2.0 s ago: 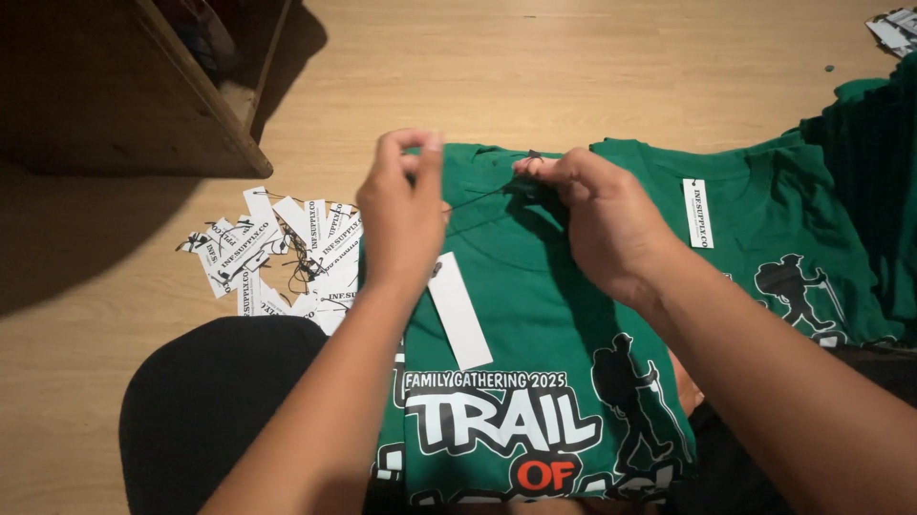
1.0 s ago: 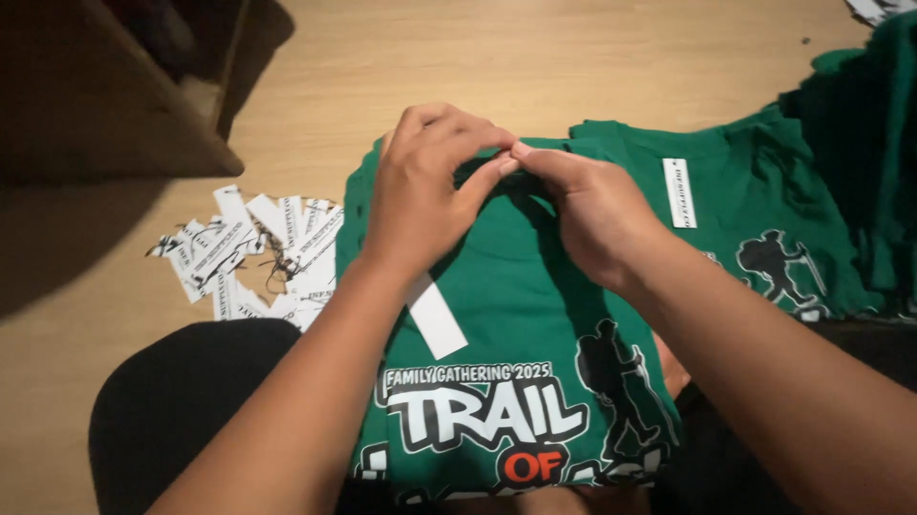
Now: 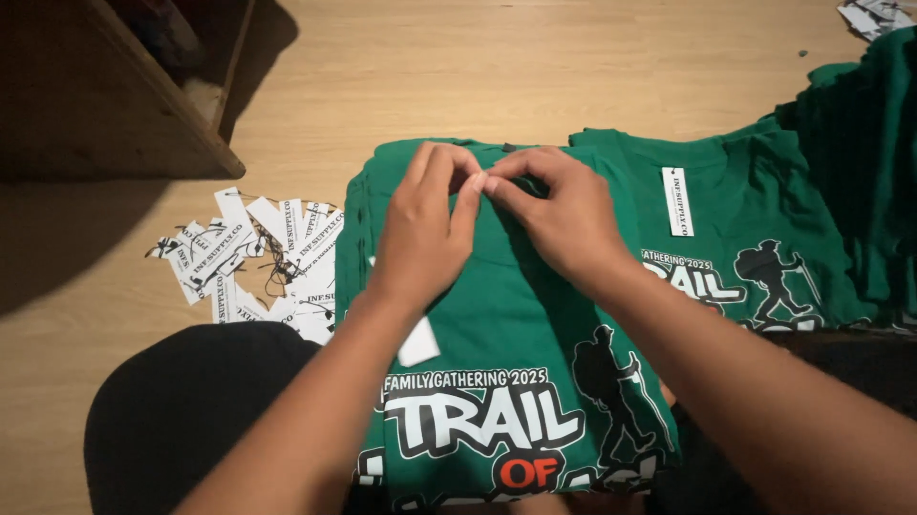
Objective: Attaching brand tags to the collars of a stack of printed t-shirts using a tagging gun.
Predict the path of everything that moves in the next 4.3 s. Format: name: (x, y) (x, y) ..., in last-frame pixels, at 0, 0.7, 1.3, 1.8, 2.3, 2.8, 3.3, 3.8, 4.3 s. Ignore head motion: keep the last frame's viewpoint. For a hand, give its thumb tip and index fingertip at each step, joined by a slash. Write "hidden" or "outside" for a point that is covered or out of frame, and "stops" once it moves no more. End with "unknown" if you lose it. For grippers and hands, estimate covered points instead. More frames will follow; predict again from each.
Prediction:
white brand tag with black string: (413, 332) (348, 315) stops
right hand: (488, 189)/(488, 183) (507, 188)/(499, 175) (509, 204)/(509, 186) stops

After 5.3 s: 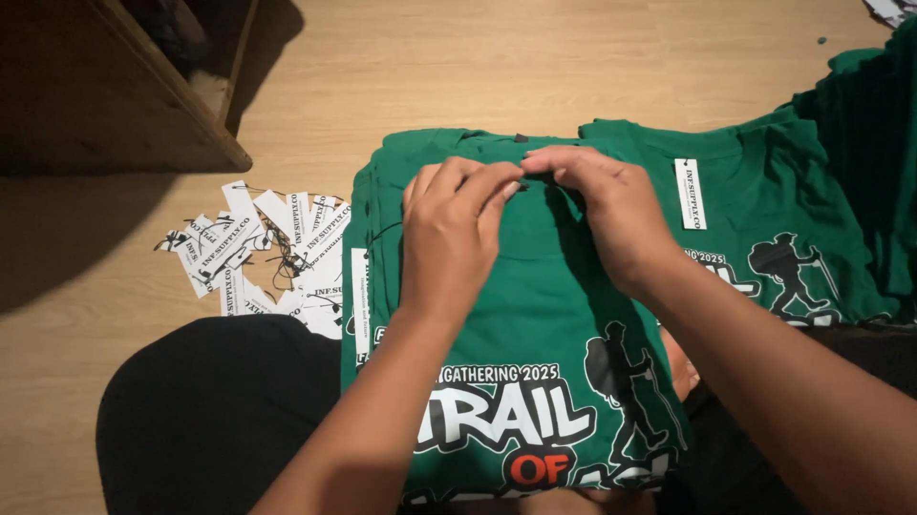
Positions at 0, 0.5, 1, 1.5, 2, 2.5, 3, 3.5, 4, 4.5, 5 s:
right hand: (560, 173)/(525, 165) (565, 182)/(524, 168) (557, 182)/(522, 167) (560, 186)/(525, 167) (559, 186)/(523, 170) (550, 194)/(524, 173) (523, 196)/(527, 177) (524, 192)/(527, 181) (526, 188)/(526, 185) (528, 191)/(525, 187) (537, 185)/(533, 188)

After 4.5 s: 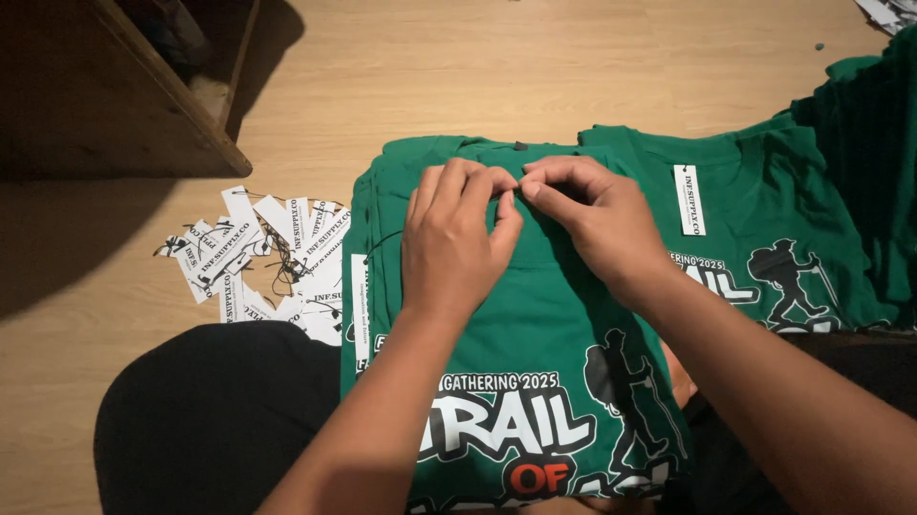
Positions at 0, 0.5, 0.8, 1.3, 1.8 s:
white brand tag with black string: (360, 310) (364, 306) (374, 297) (376, 259) (534, 251)
left hand: (503, 197)/(505, 194) (509, 195)/(509, 193) (504, 196)/(502, 193) (501, 194)/(500, 194) (556, 191)/(500, 179)
right hand: (531, 196)/(528, 192) (539, 191)/(535, 193) (564, 160)/(546, 155) (640, 151)/(631, 147) (712, 138)/(703, 133)

